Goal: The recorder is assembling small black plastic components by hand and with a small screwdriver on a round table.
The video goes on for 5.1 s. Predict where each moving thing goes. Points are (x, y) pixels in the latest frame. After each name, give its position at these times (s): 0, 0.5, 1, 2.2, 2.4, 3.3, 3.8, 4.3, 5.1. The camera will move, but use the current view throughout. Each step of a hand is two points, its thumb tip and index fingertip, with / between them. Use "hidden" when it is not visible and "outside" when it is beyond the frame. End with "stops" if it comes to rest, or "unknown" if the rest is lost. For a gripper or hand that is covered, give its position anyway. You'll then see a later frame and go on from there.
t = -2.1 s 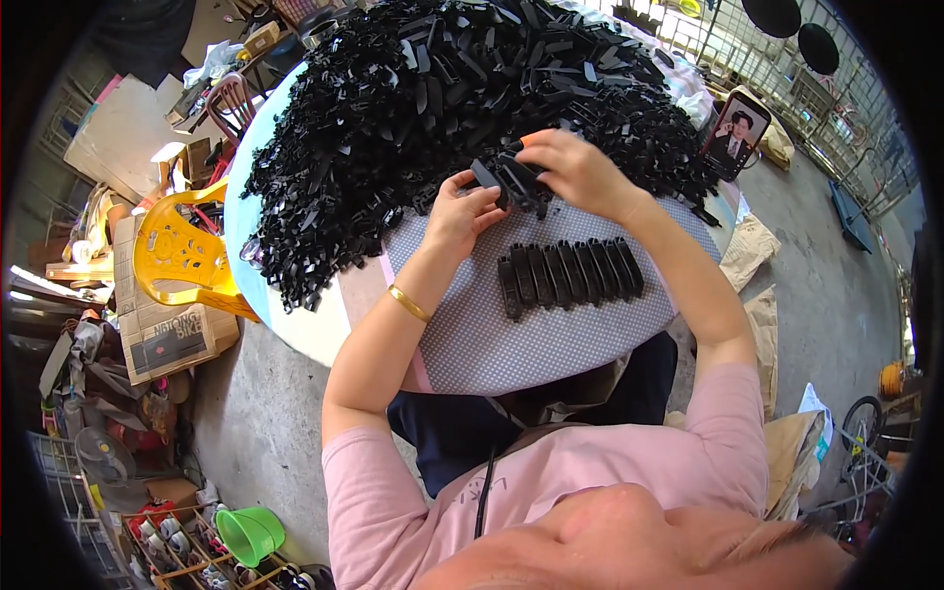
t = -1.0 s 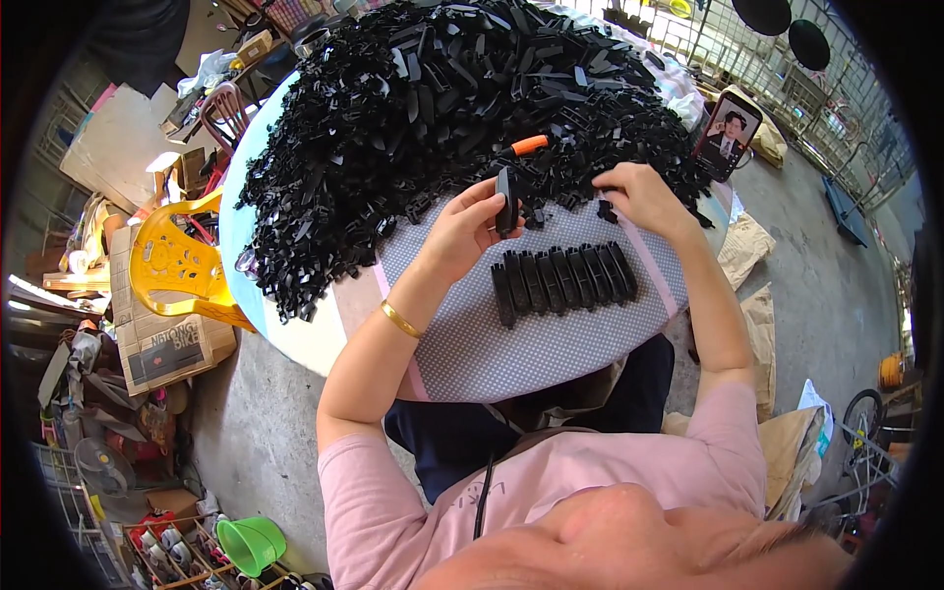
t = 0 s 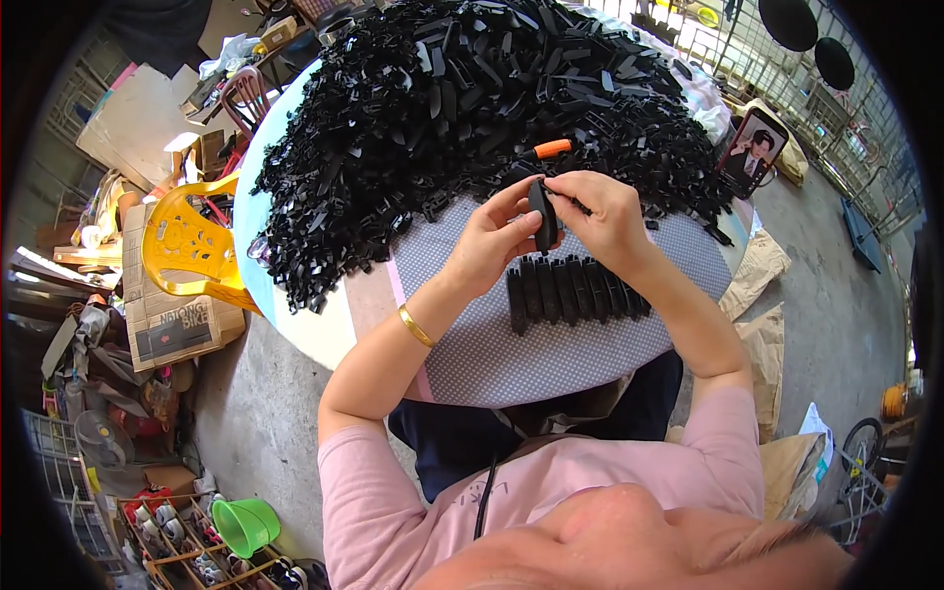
black plastic clip: (543, 214) (542, 200) (658, 269) (654, 287) stops
black plastic clip: hidden hidden hidden (530, 194) (535, 203) (577, 222) (667, 272) (662, 281) (662, 281)
black plastic clip: hidden hidden hidden hidden hidden hidden hidden (513, 198) (554, 230)
left hand: (536, 214)/(542, 179) (530, 205)/(532, 170) (511, 314)/(530, 252) (520, 216)/(531, 190) (527, 204)/(537, 181) (559, 224)/(572, 199) (526, 185)/(535, 164) (528, 209)/(513, 186) (544, 217)/(562, 199)
right hand: (557, 198)/(552, 181) (544, 223)/(545, 185) (657, 272)/(649, 239) (603, 197)/(597, 183) (586, 213)/(579, 191) (587, 243)/(587, 201) (668, 281)/(669, 256) (651, 211)/(660, 203) (576, 216)/(574, 196)

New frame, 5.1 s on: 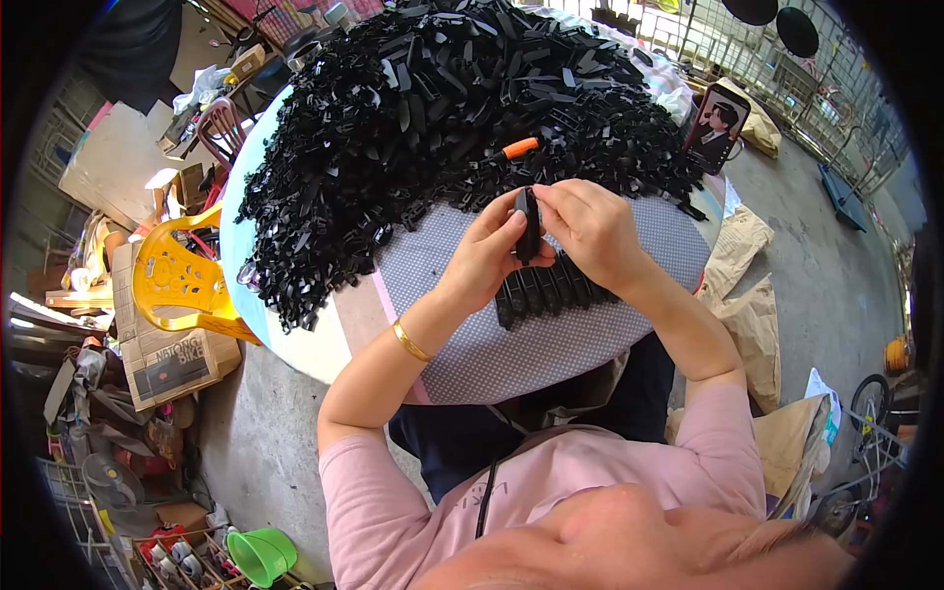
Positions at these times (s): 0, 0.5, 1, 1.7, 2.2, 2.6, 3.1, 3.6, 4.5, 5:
black plastic clip: (527, 224) (519, 211) (658, 232) (651, 258) stops
black plastic clip: hidden hidden hidden hidden (452, 172) (517, 207) (543, 222) (541, 234) (618, 207) (668, 252)
left hand: (515, 212)/(532, 194) (512, 209)/(523, 185) (462, 154)/(453, 147) (452, 145)/(449, 144) (456, 172)/(446, 161) (497, 194)/(511, 187) (528, 230)/(543, 210) (532, 223)/(541, 197) (520, 211)/(521, 186) (473, 220)/(470, 204)
right hand: (545, 207)/(540, 188) (529, 234)/(525, 196) (658, 243)/(655, 217) (623, 198)/(624, 194) (622, 197)/(616, 186) (559, 207)/(552, 194) (555, 209)/(552, 196) (555, 224)/(554, 204) (621, 226)/(618, 189) (660, 235)/(656, 220)

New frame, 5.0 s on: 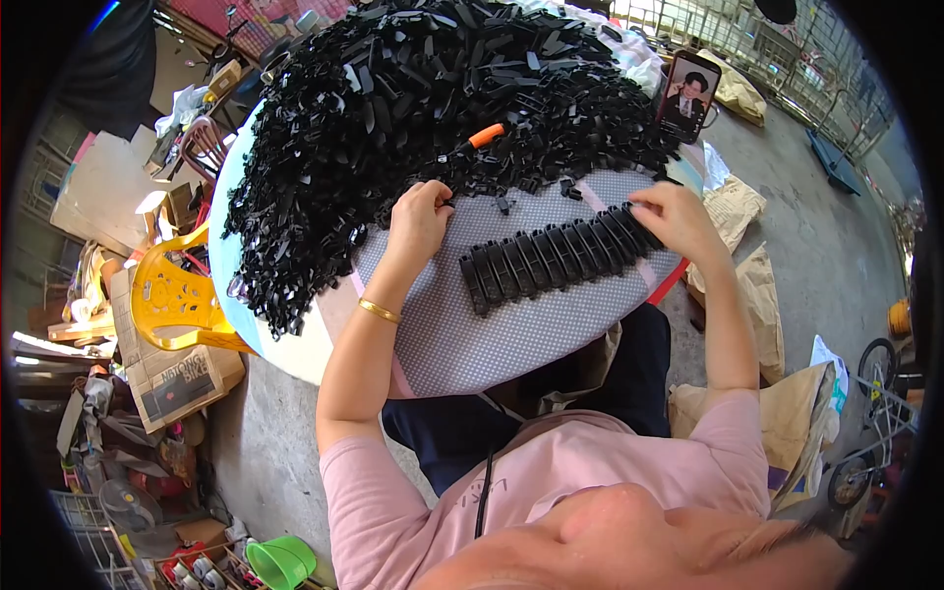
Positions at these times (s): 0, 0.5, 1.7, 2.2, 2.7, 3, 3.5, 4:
black plastic clip: hidden hidden hidden hidden (516, 106) (513, 224) (514, 242) (572, 211)
left hand: (449, 212)/(445, 197) (481, 127)/(482, 104) (427, 160)/(448, 126) (512, 117)/(515, 103) (500, 119)/(497, 104) (502, 211)/(518, 192) (514, 233)/(522, 204) (513, 216)/(509, 189)
right hand: (639, 210)/(633, 195) (591, 171)/(590, 170) (595, 182)/(594, 180) (598, 186)/(592, 168) (591, 232)/(597, 222) (554, 220)/(555, 207) (533, 239)/(530, 214) (580, 231)/(583, 190)

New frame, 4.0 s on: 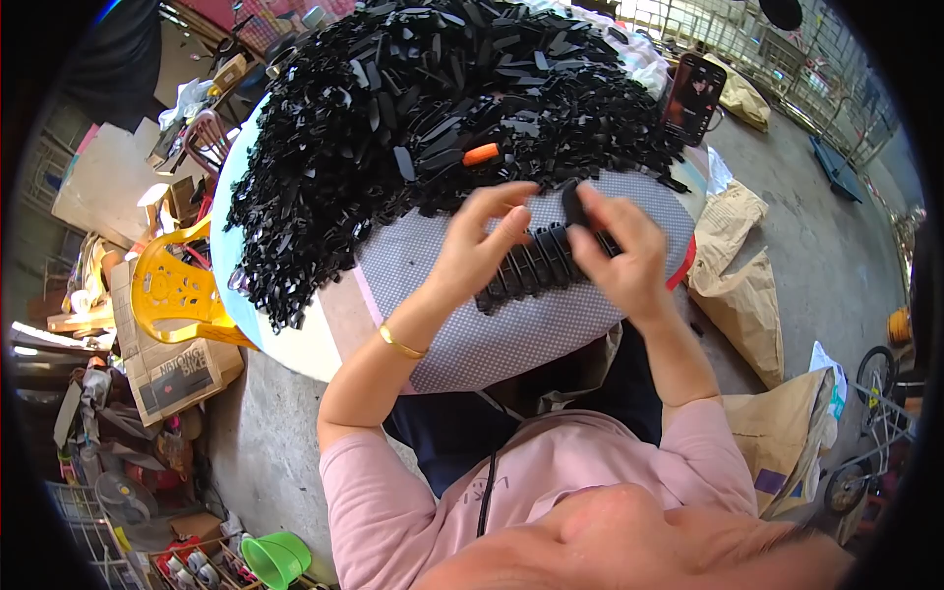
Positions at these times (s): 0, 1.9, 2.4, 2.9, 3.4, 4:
black plastic clip: (577, 209) (658, 223) stops
black plastic clip: hidden (472, 209) (483, 215) (482, 221) (632, 163) (668, 215)
left hand: (517, 213)/(513, 186) (504, 222)/(484, 196) (479, 204)/(486, 176) (484, 213)/(491, 178) (447, 189)/(434, 167) (434, 190)/(425, 188)
right hand: (584, 229)/(587, 188) (504, 199)/(502, 184) (508, 204)/(507, 189) (504, 226)/(498, 196) (643, 186)/(642, 154) (666, 197)/(664, 188)

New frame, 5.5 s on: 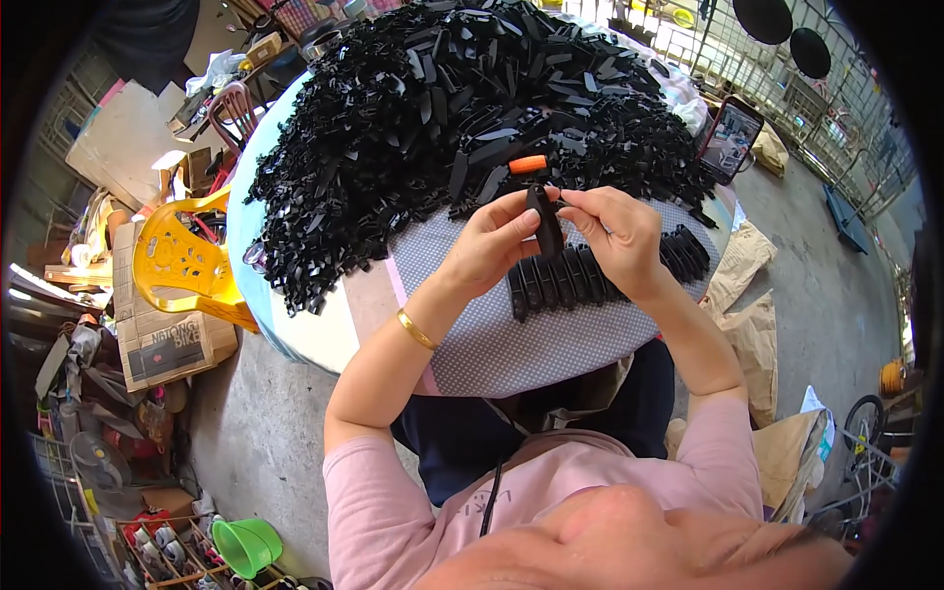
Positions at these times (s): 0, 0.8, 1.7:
black plastic clip: (544, 220) (551, 220) (706, 239)
left hand: (533, 210)/(550, 190) (545, 221)/(552, 196) (480, 185)/(473, 159)
right hand: (568, 212)/(560, 191) (568, 242)/(562, 207) (693, 218)/(691, 207)

